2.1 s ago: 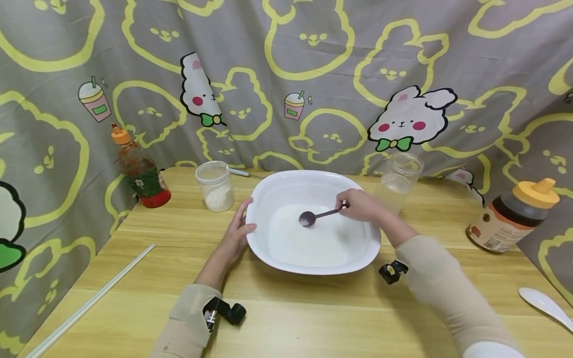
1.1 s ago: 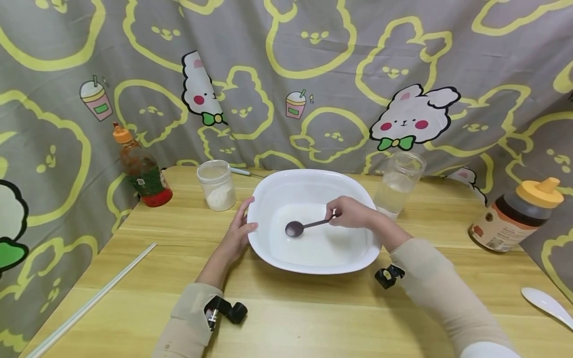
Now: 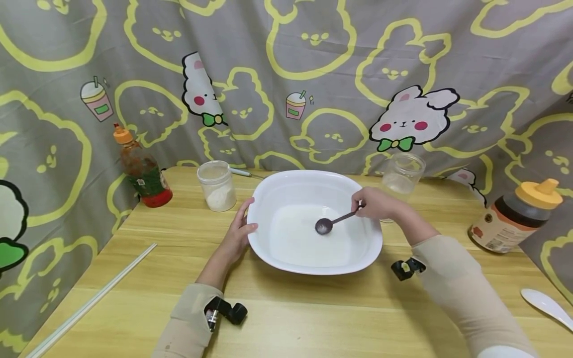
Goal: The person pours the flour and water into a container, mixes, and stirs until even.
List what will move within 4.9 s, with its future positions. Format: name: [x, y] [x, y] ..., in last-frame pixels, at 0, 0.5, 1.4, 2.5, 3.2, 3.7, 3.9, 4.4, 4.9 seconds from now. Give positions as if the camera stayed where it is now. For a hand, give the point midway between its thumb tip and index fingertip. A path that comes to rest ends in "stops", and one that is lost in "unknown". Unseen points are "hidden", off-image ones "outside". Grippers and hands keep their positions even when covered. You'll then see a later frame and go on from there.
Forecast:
dark brown long-handled spoon: [339, 219] [313, 233] [307, 221] [311, 229] [319, 217] [333, 230] [337, 216] [309, 225] [339, 224]
right hand: [356, 216] [336, 227] [326, 220] [333, 225] [338, 216] [352, 222] [354, 213] [330, 223] [358, 219]

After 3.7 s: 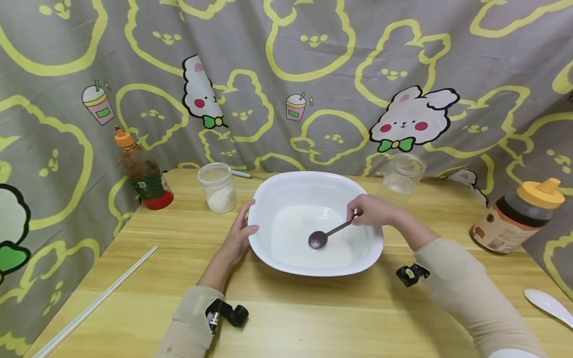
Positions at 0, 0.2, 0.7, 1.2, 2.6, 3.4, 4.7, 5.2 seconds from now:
dark brown long-handled spoon: [334, 231] [337, 217] [309, 227] [340, 225] [309, 224] [332, 212] [309, 228] [341, 223]
right hand: [353, 223] [355, 214] [331, 224] [358, 220] [330, 222] [349, 213] [331, 226] [360, 218]

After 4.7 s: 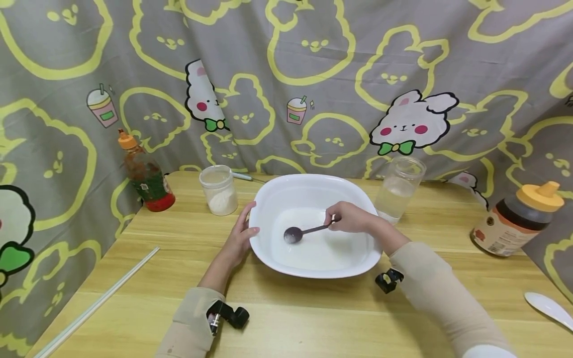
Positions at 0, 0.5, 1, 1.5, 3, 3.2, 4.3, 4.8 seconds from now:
dark brown long-handled spoon: [310, 230] [342, 225] [307, 232] [341, 225] [329, 212] [308, 221] [318, 210] [309, 250]
right hand: [331, 228] [360, 220] [330, 229] [359, 220] [346, 214] [328, 222] [333, 213] [330, 243]

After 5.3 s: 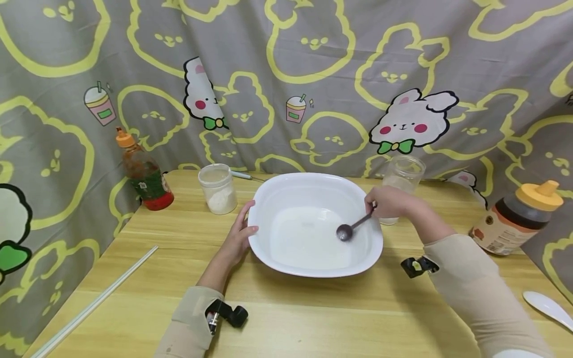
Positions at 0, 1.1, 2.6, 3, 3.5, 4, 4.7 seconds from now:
dark brown long-handled spoon: [357, 224] [343, 231] [338, 213] [306, 228] [345, 223] [322, 230] [313, 224]
right hand: [374, 217] [364, 224] [355, 212] [327, 226] [362, 218] [345, 225] [334, 223]

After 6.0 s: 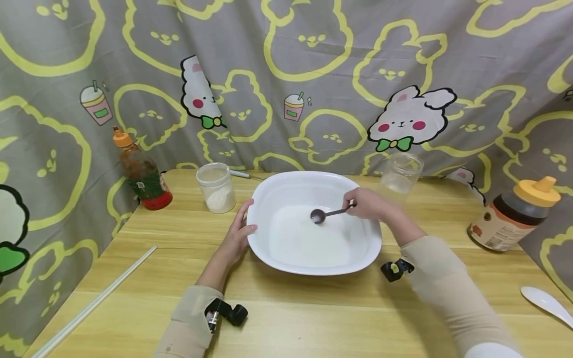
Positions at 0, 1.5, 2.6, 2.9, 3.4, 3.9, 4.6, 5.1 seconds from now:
dark brown long-handled spoon: [332, 213] [340, 211] [331, 212] [303, 216] [334, 247] [332, 207] [299, 241] [344, 221]
right hand: [349, 214] [355, 212] [349, 209] [320, 217] [354, 234] [346, 208] [319, 237] [360, 218]

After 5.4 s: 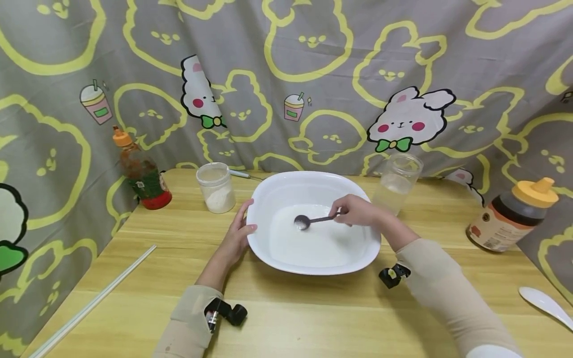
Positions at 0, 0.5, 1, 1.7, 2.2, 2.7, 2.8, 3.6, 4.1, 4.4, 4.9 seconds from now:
dark brown long-handled spoon: [318, 220] [338, 215] [321, 243] [309, 227] [347, 216] [309, 236] [320, 243] [315, 220] [347, 230] [332, 210] [328, 213]
right hand: [337, 221] [352, 217] [341, 234] [330, 227] [362, 215] [331, 233] [341, 235] [335, 221] [365, 220] [347, 212] [343, 215]

